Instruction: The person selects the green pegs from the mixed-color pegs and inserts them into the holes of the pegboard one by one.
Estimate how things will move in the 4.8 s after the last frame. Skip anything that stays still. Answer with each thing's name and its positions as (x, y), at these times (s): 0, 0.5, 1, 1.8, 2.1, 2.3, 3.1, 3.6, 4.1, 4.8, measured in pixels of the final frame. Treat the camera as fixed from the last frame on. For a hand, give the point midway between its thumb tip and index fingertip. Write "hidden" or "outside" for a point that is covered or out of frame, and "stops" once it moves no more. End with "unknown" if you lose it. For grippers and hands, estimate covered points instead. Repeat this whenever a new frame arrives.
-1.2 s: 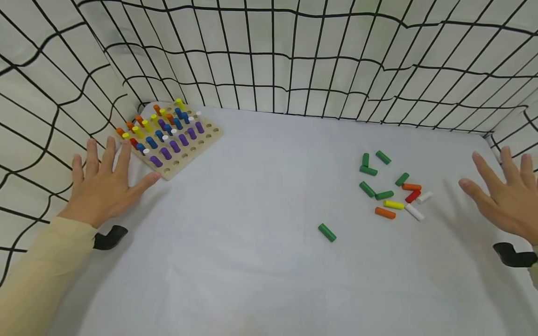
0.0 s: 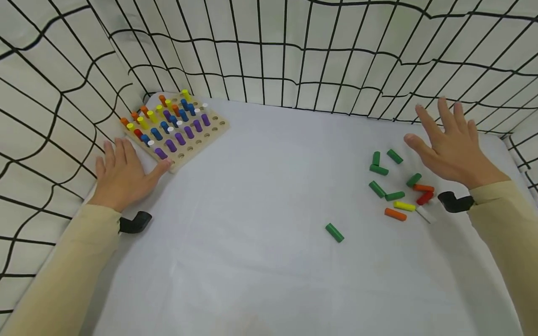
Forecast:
wooden pegboard with colored pegs: (175, 132) (175, 131) (175, 131) (183, 133) (186, 133) (195, 136) (211, 139) (218, 142) (225, 144) (245, 149)
right hand: (401, 121) (360, 113) unknown

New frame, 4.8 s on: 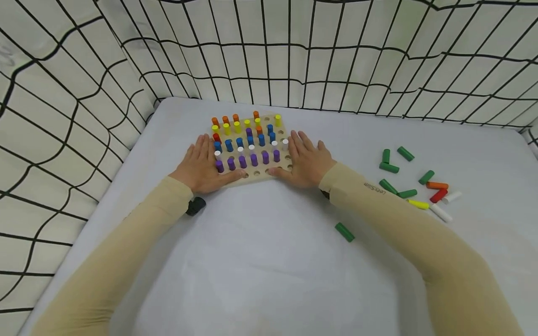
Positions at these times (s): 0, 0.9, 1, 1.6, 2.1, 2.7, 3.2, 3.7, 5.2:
wooden pegboard with colored pegs: (251, 149) (277, 161) (280, 162) (291, 171) stops
left hand: (216, 156) (243, 163) (245, 165) (253, 173) (254, 173) (250, 169) (252, 170) (252, 175) (249, 173)
right hand: (270, 155) (296, 171) (298, 173) (309, 189) (315, 190) (334, 185) (339, 203) (335, 215) (328, 229)

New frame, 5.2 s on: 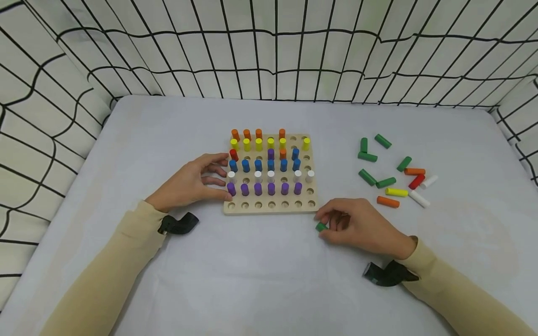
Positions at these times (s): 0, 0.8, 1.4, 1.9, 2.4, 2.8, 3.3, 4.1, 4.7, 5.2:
green peg: (323, 228) (327, 214) (327, 208) (328, 201) (313, 197) (300, 195) (278, 193) (249, 194) (242, 194) (236, 198)
right hand: (309, 228) (315, 209) (317, 203) (318, 197) (304, 193) (291, 191) (269, 191) (239, 192) (231, 193) (223, 199)

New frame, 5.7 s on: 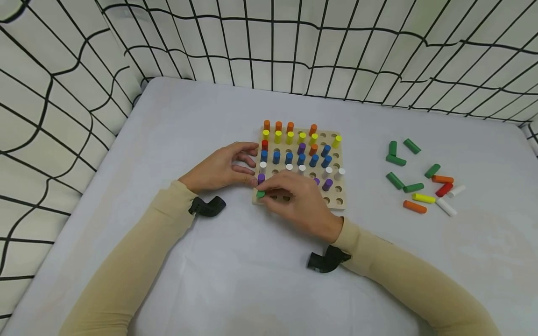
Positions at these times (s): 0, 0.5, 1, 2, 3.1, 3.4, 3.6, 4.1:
right hand: (250, 195) (248, 193) (248, 194) (254, 190) (306, 172) (324, 167) (336, 164) (361, 161)

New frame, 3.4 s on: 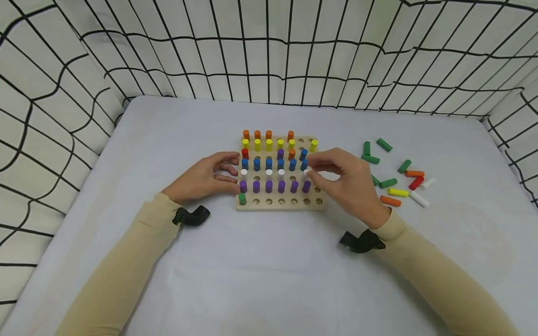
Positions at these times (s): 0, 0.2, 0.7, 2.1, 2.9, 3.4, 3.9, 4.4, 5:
green peg: (374, 180) (374, 180) (374, 180) (374, 180) (374, 180) (370, 177) (367, 179) (360, 182) (355, 186)
right hand: (299, 169) (310, 165) (332, 162) (367, 159) (361, 164) (359, 168) (358, 173) (350, 181) (344, 187)

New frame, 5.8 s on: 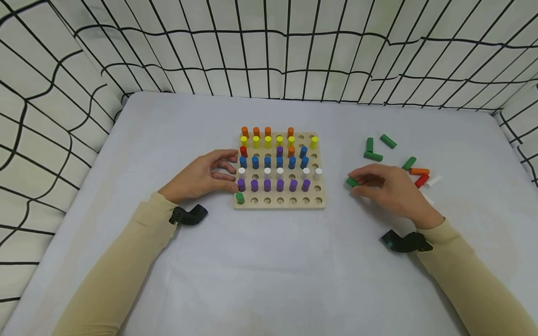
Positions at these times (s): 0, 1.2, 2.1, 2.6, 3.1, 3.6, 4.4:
green peg: (352, 183) (354, 174) (326, 177) (305, 179) (290, 180) (277, 182) (261, 191)
right hand: (340, 185) (343, 172) (316, 174) (296, 177) (281, 180) (270, 183) (253, 191)

